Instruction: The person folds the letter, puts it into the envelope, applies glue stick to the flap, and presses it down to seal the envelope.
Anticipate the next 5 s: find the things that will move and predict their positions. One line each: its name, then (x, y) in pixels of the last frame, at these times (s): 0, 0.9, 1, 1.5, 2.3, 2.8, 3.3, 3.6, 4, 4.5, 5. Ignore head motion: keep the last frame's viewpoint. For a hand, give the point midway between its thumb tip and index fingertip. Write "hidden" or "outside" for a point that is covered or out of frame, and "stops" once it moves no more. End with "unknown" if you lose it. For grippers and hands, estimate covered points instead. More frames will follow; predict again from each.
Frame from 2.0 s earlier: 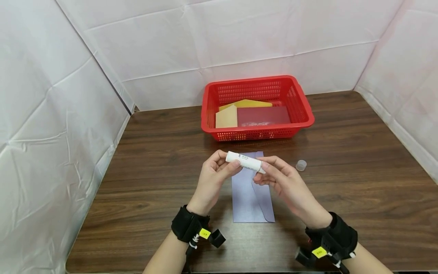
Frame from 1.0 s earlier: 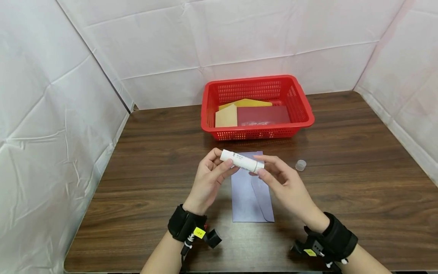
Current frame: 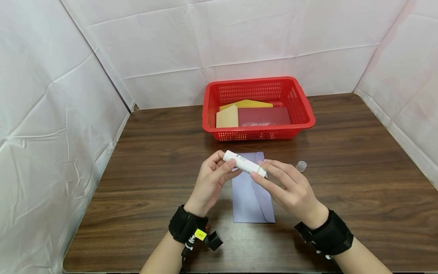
right hand: (258, 174) (255, 171) (255, 173) (254, 166) (257, 173) (257, 171) (257, 165) (257, 170) (258, 168) (263, 166) (266, 174)

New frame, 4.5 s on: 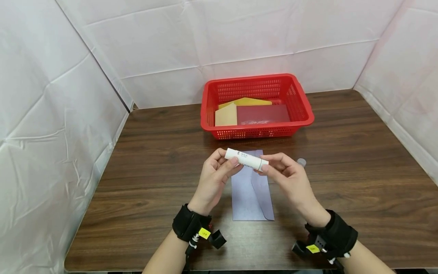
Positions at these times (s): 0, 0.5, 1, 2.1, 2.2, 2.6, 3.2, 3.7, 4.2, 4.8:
white glue stick: (247, 160) (250, 162) (262, 159) (271, 160) (272, 160) (262, 160) (246, 163) (244, 164) (243, 173) (245, 176)
translucent glue stick cap: (301, 163) (301, 163) (301, 163) (301, 163) (301, 163) (301, 163) (301, 163) (301, 162) (294, 162) (260, 160)
left hand: (237, 158) (241, 158) (253, 156) (270, 154) (270, 154) (262, 154) (248, 159) (246, 160) (246, 169) (248, 174)
right hand: (261, 164) (263, 173) (272, 170) (276, 169) (276, 169) (289, 155) (296, 162) (296, 162) (291, 160) (258, 161)

